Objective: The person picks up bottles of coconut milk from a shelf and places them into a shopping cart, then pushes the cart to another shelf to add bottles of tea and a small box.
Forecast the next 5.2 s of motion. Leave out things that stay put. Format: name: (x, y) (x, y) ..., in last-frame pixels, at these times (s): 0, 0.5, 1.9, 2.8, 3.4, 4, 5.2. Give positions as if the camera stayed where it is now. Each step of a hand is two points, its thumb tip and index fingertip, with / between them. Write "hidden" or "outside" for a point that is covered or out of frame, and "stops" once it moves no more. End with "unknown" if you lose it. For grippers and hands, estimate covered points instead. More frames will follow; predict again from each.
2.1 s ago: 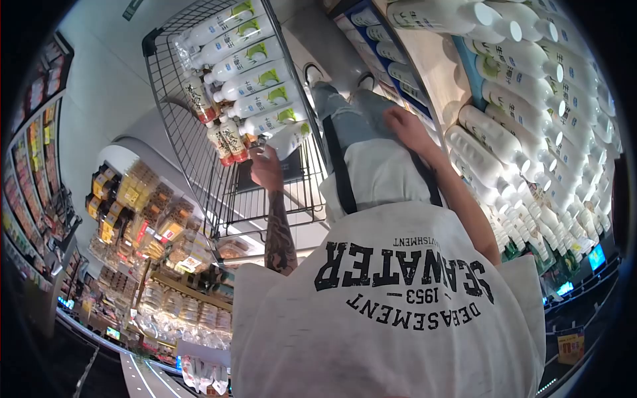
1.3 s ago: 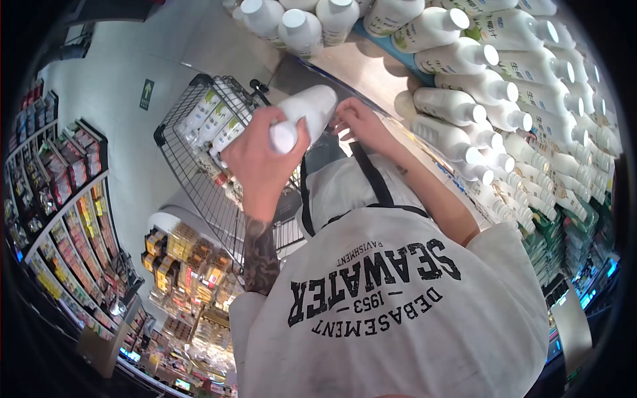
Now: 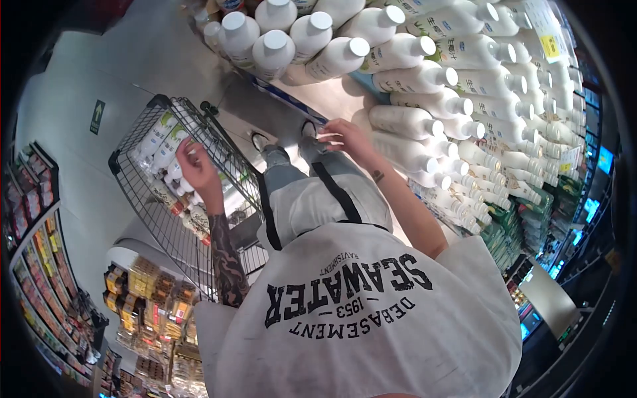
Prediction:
white coconut milk bottle: hidden (221, 185) (233, 209) (267, 182) (366, 91) (364, 78) (364, 78)
white coconut milk bottle: (171, 149) (171, 149) (171, 149) (171, 149) hidden hidden (204, 174)
left hand: (201, 147)/(190, 138) (205, 203)/(210, 203) (228, 232)/(219, 221) (272, 211)/(268, 204) (397, 106)/(395, 91) (355, 92)/(360, 69) (195, 186)/(178, 178)
right hand: (334, 125)/(328, 127) (331, 159)/(331, 166) (312, 169)/(315, 172) (308, 163)/(307, 168) (363, 111)/(364, 102) (356, 107)/(364, 96) (359, 170)/(354, 171)

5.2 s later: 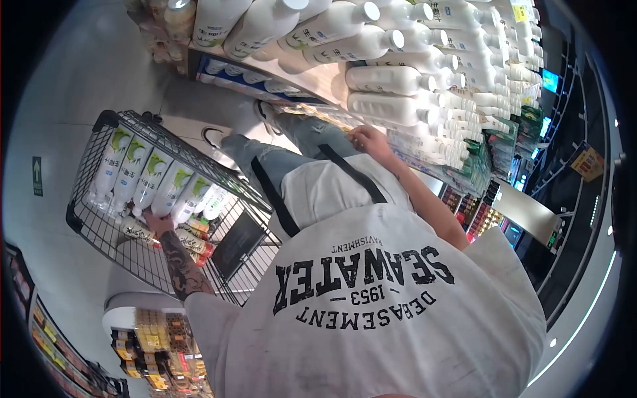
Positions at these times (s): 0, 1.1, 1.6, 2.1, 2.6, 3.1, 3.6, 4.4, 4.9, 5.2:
white coconut milk bottle: (170, 190) (168, 189) (257, 200) (334, 125) (371, 71) (374, 65) stops
white coconut milk bottle: (190, 200) hidden hidden hidden hidden hidden hidden (207, 204) (201, 208) (207, 208)
left hand: (166, 207)/(145, 206) (190, 193)/(182, 203) (266, 229)/(249, 242) (398, 125)/(402, 116) (420, 80)/(414, 67) (417, 82)/(415, 58) (148, 199)/(138, 199) (175, 221)/(171, 221) (195, 226)/(185, 229) (192, 233)/(184, 239)
right hand: (355, 135)/(349, 137) (335, 125)/(329, 126) (318, 120)/(307, 122) (345, 104)/(324, 116) (362, 90)/(348, 85) (358, 80)/(344, 76) (344, 116)/(337, 124) (348, 128)/(346, 136) (340, 125)/(338, 133) (336, 122)/(333, 129)

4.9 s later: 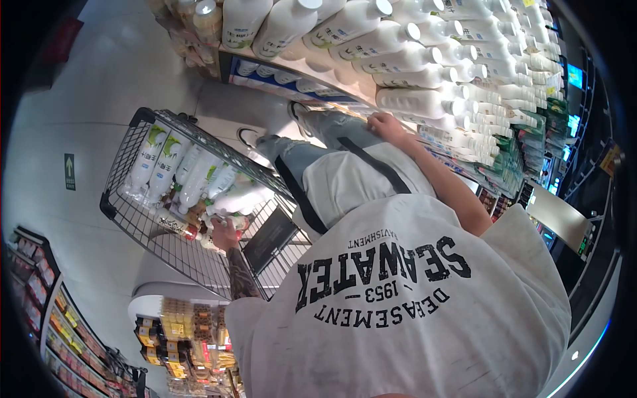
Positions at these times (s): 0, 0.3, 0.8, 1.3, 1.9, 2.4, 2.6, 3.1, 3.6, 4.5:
white coconut milk bottle: (235, 201) (240, 200) (240, 200) (240, 200) (238, 199) (242, 193) (247, 197) (268, 205) (351, 156) (344, 39)
left hand: (228, 218)/(219, 221) (225, 224)/(216, 230) (222, 231)/(214, 236) (217, 203)/(204, 197) (216, 197)/(211, 200) (217, 196)/(212, 197) (225, 197)/(218, 202) (258, 227)/(249, 236) (326, 180)/(307, 188) (372, 26)/(345, 21)
right hand: (369, 120)/(367, 128) (365, 117)/(362, 124) (367, 122)/(364, 128) (373, 126)/(371, 135) (371, 127)/(373, 136) (368, 130)/(369, 138) (365, 126)/(365, 134) (332, 118)/(332, 125) (322, 123)/(309, 132) (335, 54)/(321, 52)

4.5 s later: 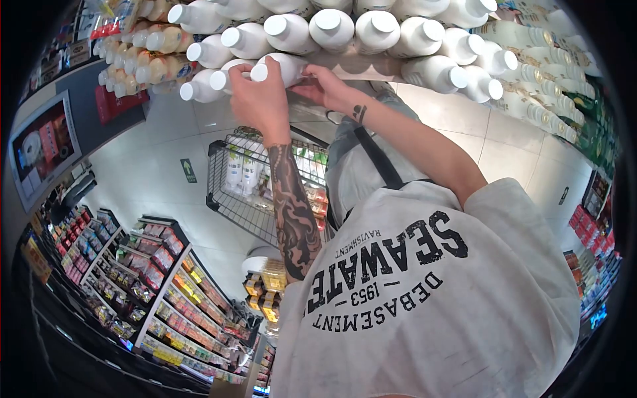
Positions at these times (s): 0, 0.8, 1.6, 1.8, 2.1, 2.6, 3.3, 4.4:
white coconut milk bottle: hidden hidden (291, 169) (291, 169) (290, 173) (278, 179) (252, 211) (319, 66)
left hand: (273, 60)/(252, 73) (250, 190)/(254, 185) (289, 188)/(275, 181) (289, 190)/(277, 185) (291, 196)/(280, 191) (271, 198)/(269, 200) (248, 217)/(237, 221) (326, 67)/(310, 52)
right hand: (302, 71)/(296, 70) (355, 98)/(351, 98) (402, 114)/(403, 109) (403, 115)/(405, 111) (398, 115)/(399, 110) (388, 105)/(388, 103) (342, 110)/(340, 112) (333, 87)/(327, 88)

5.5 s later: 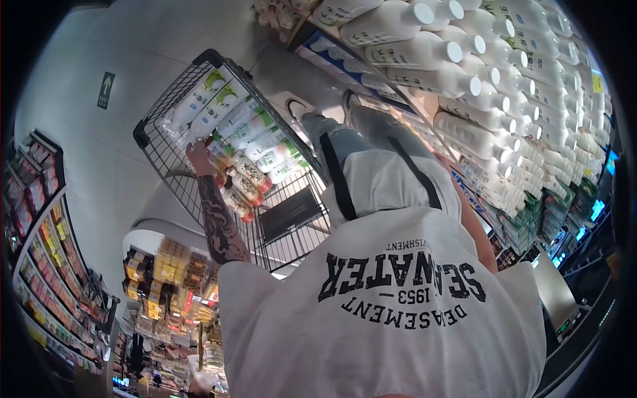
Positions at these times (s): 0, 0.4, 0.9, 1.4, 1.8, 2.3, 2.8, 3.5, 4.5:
white coconut milk bottle: (214, 114) (219, 110) (218, 115) (215, 150) (289, 158) (369, 115) (428, 111) (452, 120) (450, 100)
left hand: (199, 140)/(191, 142) (190, 130)/(185, 135) (189, 140)/(190, 142) (199, 160)/(187, 165) (193, 151)/(197, 146) (343, 7)/(333, 21) (460, 36)/(438, 36) (505, 152)/(512, 141) (484, 117)/(490, 99)
right hand: (429, 162)/(425, 159) (433, 167)/(430, 163) (435, 164)/(432, 160) (424, 136)/(421, 130) (354, 132)/(328, 131) (429, 139)/(397, 126) (473, 141)/(449, 135) (448, 118)/(431, 116) (438, 121)/(426, 116)

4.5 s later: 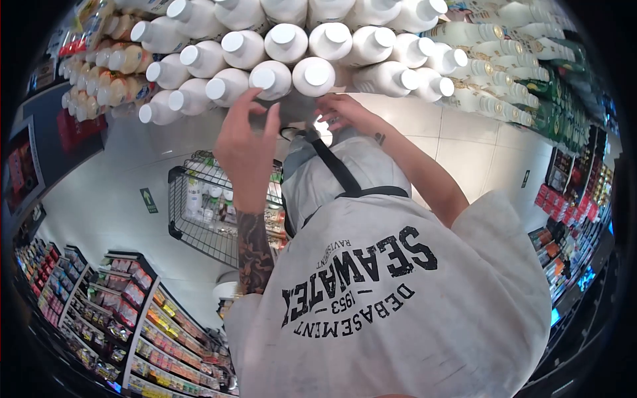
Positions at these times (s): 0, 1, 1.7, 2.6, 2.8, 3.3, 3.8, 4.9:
white coconut milk bottle: (194, 196) (199, 191) (201, 189) (199, 192) (189, 202) (187, 240) (298, 177) (355, 78)
left hand: (272, 109)/(256, 91) (191, 212)/(193, 210) (194, 207)/(197, 207) (194, 217)/(201, 214) (187, 217)/(192, 221) (193, 232)/(190, 240) (297, 189)/(280, 193) (383, 80)/(372, 67)
right hand: (323, 102)/(318, 104) (399, 132)/(402, 134) (405, 133)/(405, 135) (401, 134)/(401, 136) (385, 122)/(387, 123) (356, 116)/(359, 115) (331, 145)/(330, 154) (354, 98)/(338, 100)

